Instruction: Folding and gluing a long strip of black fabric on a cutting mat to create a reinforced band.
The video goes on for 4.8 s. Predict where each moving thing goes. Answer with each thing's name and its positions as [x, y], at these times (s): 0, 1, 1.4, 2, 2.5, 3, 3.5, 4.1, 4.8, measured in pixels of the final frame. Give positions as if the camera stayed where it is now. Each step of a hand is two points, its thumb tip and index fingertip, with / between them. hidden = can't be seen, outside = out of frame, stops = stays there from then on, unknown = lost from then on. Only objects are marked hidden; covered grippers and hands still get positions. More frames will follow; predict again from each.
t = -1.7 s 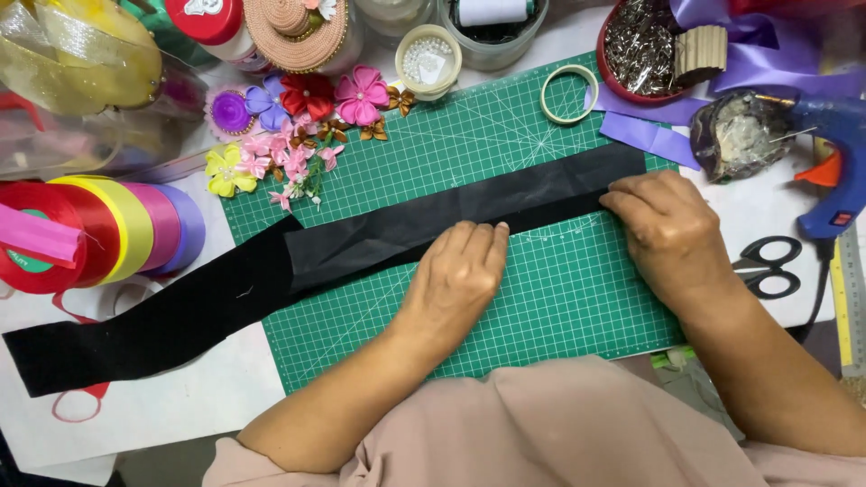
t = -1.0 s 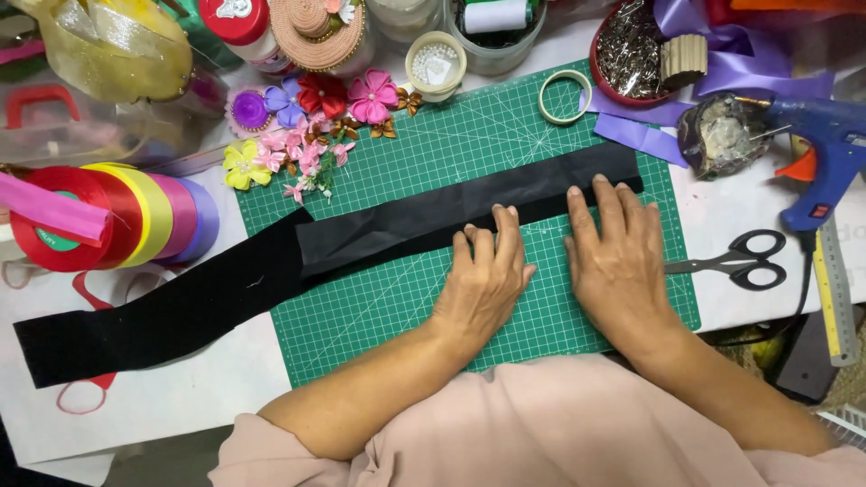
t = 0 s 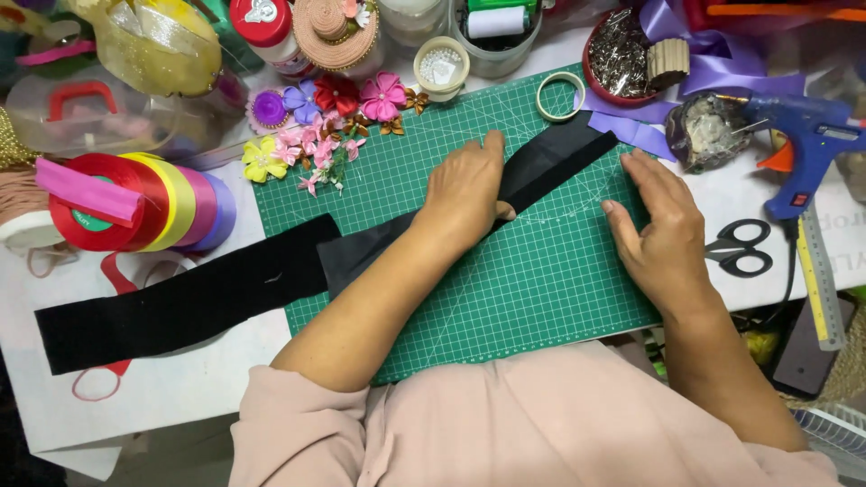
black fabric strip with folded edge: [484, 206] [451, 189] [431, 195] [462, 189] [459, 188] [465, 189] [459, 190] [470, 197] [470, 202]
left hand: [508, 219]/[494, 156] [334, 172]/[304, 161] [300, 200]/[211, 187] [484, 222]/[457, 163] [477, 232]/[454, 165] [438, 223]/[379, 162] [395, 206]/[348, 149] [435, 226]/[409, 176] [492, 239]/[466, 170]
right hand: [609, 200]/[625, 157] [587, 202]/[565, 170] [567, 162]/[568, 125] [582, 147]/[578, 134] [575, 155]/[564, 149] [589, 174]/[571, 149] [597, 164]/[587, 148] [589, 170]/[584, 147] [529, 176]/[521, 161]

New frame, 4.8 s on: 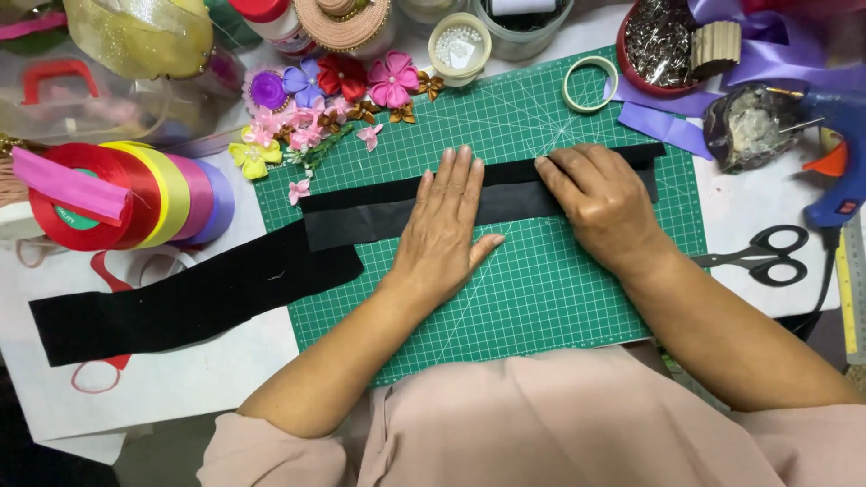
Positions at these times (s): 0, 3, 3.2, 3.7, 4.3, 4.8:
black fabric strip with folded edge: [484, 198] [509, 210] [516, 209] [512, 201] stops
blue hot glue gun: [843, 135] hidden [697, 245] [566, 228] [542, 224] [548, 221]
left hand: [507, 237]/[481, 163] [486, 194]/[482, 194] stops

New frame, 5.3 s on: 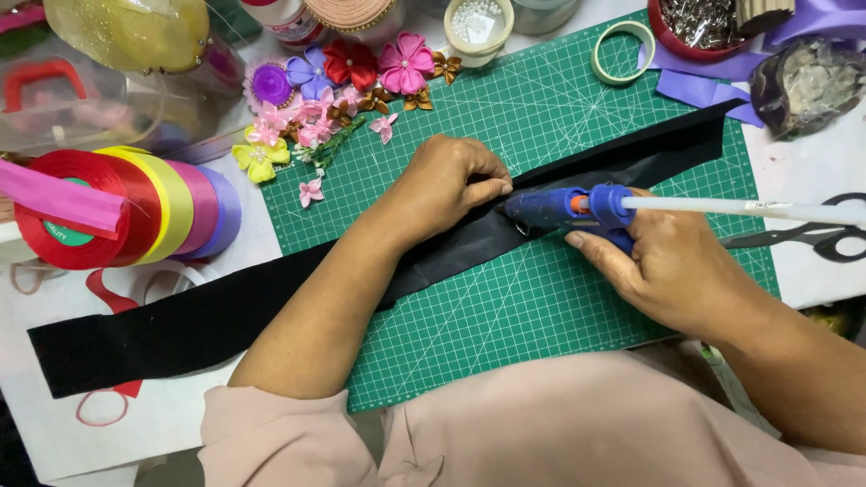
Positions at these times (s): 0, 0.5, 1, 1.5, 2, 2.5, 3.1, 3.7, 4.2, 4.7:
black fabric strip with folded edge: [533, 188] [532, 188] [529, 208] [524, 209] [528, 208] [536, 205] stops
blue hot glue gun: [575, 211] [595, 203] [625, 194] [591, 213] [657, 187] [656, 186] [695, 169] [734, 151] [775, 138] [741, 147]
left hand: [512, 187]/[509, 186] [510, 187]/[509, 187] [509, 187]/[505, 189] [506, 187]/[504, 190] [511, 184]/[540, 165] [516, 183]/[539, 160] [517, 179]/[539, 159] [515, 176]/[543, 152] [521, 182]/[568, 163] [520, 179]/[570, 145]
right hand: [579, 244]/[609, 244] [597, 237]/[641, 254] [623, 227]/[672, 247] [616, 254]/[627, 216] [651, 223]/[688, 235] [648, 222]/[683, 234] [680, 204]/[723, 227] [715, 190]/[766, 215] [750, 174]/[770, 180] [718, 184]/[753, 204]

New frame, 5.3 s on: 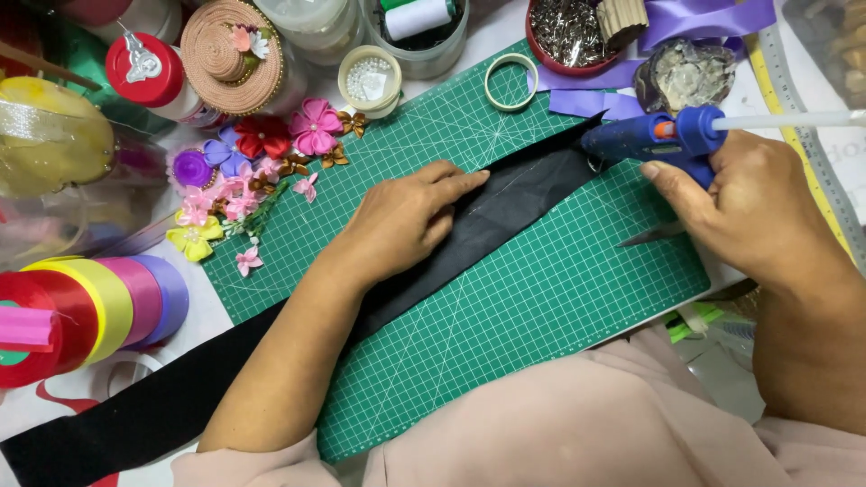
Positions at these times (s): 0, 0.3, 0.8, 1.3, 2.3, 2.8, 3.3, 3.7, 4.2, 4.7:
black fabric strip with folded edge: [455, 239] [457, 238] [458, 239] [459, 237] [457, 234] [447, 239] [431, 245] stops
blue hot glue gun: [659, 139] [674, 131] [681, 128] [829, 72] [805, 64] stops
left hand: [442, 213]/[487, 172] [443, 214]/[486, 172] [446, 214]/[486, 173] [448, 222]/[485, 167] [403, 256]/[420, 213] [393, 261]/[389, 240] [356, 261]/[357, 251] [371, 257]/[393, 237] [366, 261]/[397, 231] [368, 267]/[397, 233]
right hand: [655, 171]/[690, 173] [668, 165]/[714, 179] [675, 160]/[733, 179] [793, 98]/[792, 91] [736, 151]/[743, 142] [579, 127]/[575, 125] [557, 153]/[555, 150] [559, 149]/[553, 150] [559, 150]/[555, 148] [561, 151]/[563, 148]

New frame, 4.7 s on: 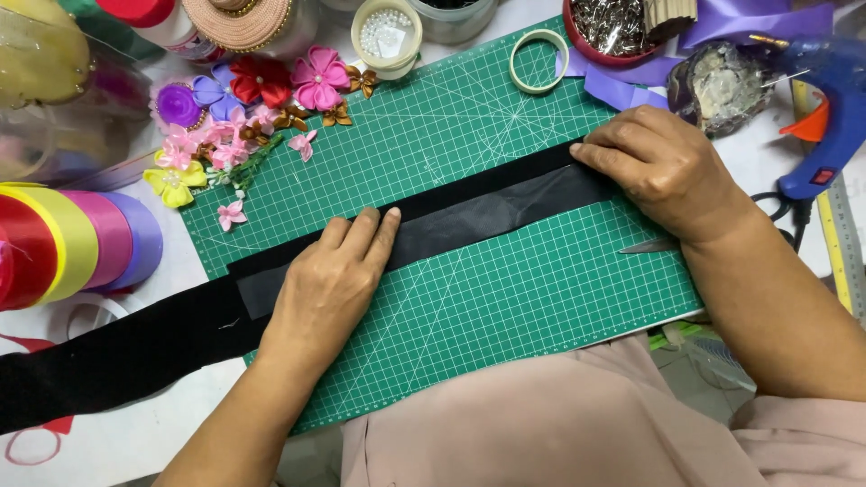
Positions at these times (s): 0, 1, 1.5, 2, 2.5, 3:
left hand: [356, 241]/[391, 209] [392, 252]/[405, 206] [460, 248]/[436, 187] [498, 239]/[469, 176] [510, 242]/[474, 178] [502, 244]/[477, 177]
right hand: [577, 146]/[580, 144] [598, 176]/[580, 148] [612, 184]/[583, 133] [640, 173]/[654, 104] [623, 150]/[632, 189] [540, 215]/[567, 140]

